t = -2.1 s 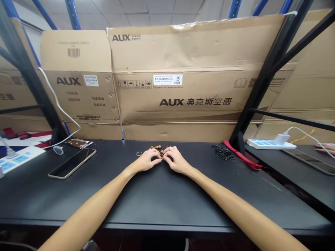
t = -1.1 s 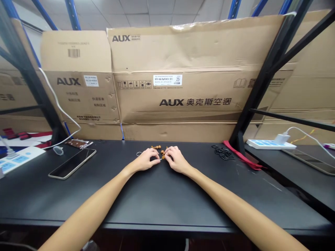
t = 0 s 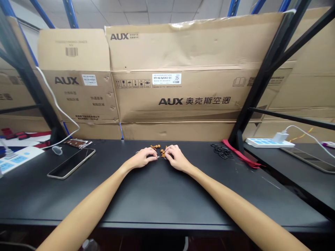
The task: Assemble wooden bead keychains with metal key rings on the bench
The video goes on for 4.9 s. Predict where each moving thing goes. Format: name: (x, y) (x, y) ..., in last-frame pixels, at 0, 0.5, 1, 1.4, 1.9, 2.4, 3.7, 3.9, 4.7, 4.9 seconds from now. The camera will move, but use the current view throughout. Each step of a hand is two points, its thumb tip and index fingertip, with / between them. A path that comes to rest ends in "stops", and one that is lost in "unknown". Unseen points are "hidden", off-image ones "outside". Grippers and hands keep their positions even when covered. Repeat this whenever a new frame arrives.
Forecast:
wooden bead charm: (163, 153) (170, 146) (178, 150) (177, 151) hidden hidden hidden hidden hidden hidden
wooden bead charm: hidden (163, 153) (163, 153) (163, 153) (163, 153) (164, 155) stops
metal key ring: (158, 157) (150, 158) (149, 159) (149, 157) (145, 156) (142, 154) stops
metal key ring: hidden (167, 157) (167, 157) (167, 157) (167, 157) (163, 160) (160, 160) stops
left hand: (157, 158)/(157, 160) (154, 158)/(149, 161) (149, 153)/(147, 151) (153, 159)/(153, 157) (145, 154)/(150, 154) (160, 162)/(164, 162) (161, 163)/(158, 163) (160, 160)/(158, 163) (159, 157)/(158, 161) (159, 157)/(158, 161)
right hand: (166, 154)/(166, 158) (172, 145)/(171, 150) (178, 148)/(179, 151) (174, 150)/(175, 151) (177, 150)/(174, 150) (170, 158)/(163, 161) (165, 159)/(164, 160) (164, 158)/(163, 160) stops

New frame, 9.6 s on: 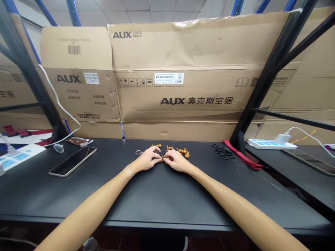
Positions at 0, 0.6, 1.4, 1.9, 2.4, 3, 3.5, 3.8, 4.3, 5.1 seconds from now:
wooden bead charm: (167, 158) (168, 158) (174, 154) hidden hidden hidden hidden hidden hidden hidden
wooden bead charm: (170, 148) (170, 148) (170, 148) (169, 148) (168, 155) (167, 158) (165, 158) (166, 158) (164, 156) (164, 155)
metal key ring: hidden hidden (168, 152) (168, 152) (164, 159) (163, 159) (163, 158) stops
left hand: (161, 159)/(162, 161) (163, 160)/(163, 163) (154, 157)/(148, 159) (156, 157)/(159, 154) (163, 162)/(165, 161) (162, 162)/(161, 163) (162, 159)/(162, 162) stops
right hand: (165, 158)/(165, 161) (167, 159)/(165, 160) (174, 157)/(173, 158) (174, 153)/(170, 149) (169, 158)/(166, 156) (166, 158)/(167, 160) (166, 156)/(167, 159) (165, 159)/(165, 161) (167, 156)/(166, 159) (167, 154)/(167, 158)

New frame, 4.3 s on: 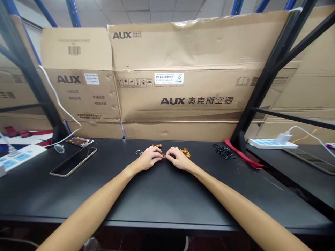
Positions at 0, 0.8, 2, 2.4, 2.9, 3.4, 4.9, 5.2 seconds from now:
left hand: (161, 159)/(163, 160) (163, 160)/(164, 162) (163, 159)/(163, 161) (163, 162)/(163, 162) (164, 159)/(164, 161) (164, 160)/(163, 161) (163, 159)/(163, 162) (158, 158)/(156, 160)

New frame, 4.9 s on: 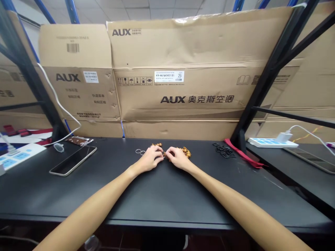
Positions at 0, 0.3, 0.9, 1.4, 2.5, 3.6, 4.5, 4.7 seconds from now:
wooden bead charm: (165, 154) (169, 151) (172, 151) hidden hidden hidden hidden hidden
wooden bead charm: (157, 145) (157, 145) (157, 145) (159, 157) (164, 155) stops
metal key ring: hidden hidden (152, 149) hidden (161, 158) stops
left hand: (163, 158)/(163, 161) (158, 157)/(156, 159) (152, 152)/(154, 150) (162, 161)/(163, 162) (161, 158)/(161, 160) stops
right hand: (167, 152)/(167, 157) (170, 151)/(170, 154) (173, 151)/(172, 152) (167, 158)/(162, 155) (165, 158)/(162, 155) (165, 157)/(166, 159) stops

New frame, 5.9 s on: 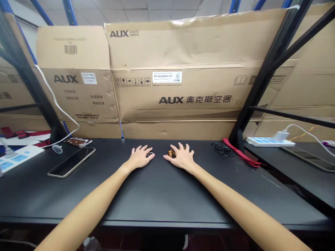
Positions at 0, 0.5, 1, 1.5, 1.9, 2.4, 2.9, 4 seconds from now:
left hand: (154, 154)/(153, 148) (152, 153)/(154, 150) (144, 149)/(147, 147) (158, 156)/(159, 150) stops
right hand: (165, 156)/(172, 146) (171, 153)/(169, 151) (177, 150)/(174, 148) (162, 157)/(161, 150) (163, 158)/(162, 151) stops

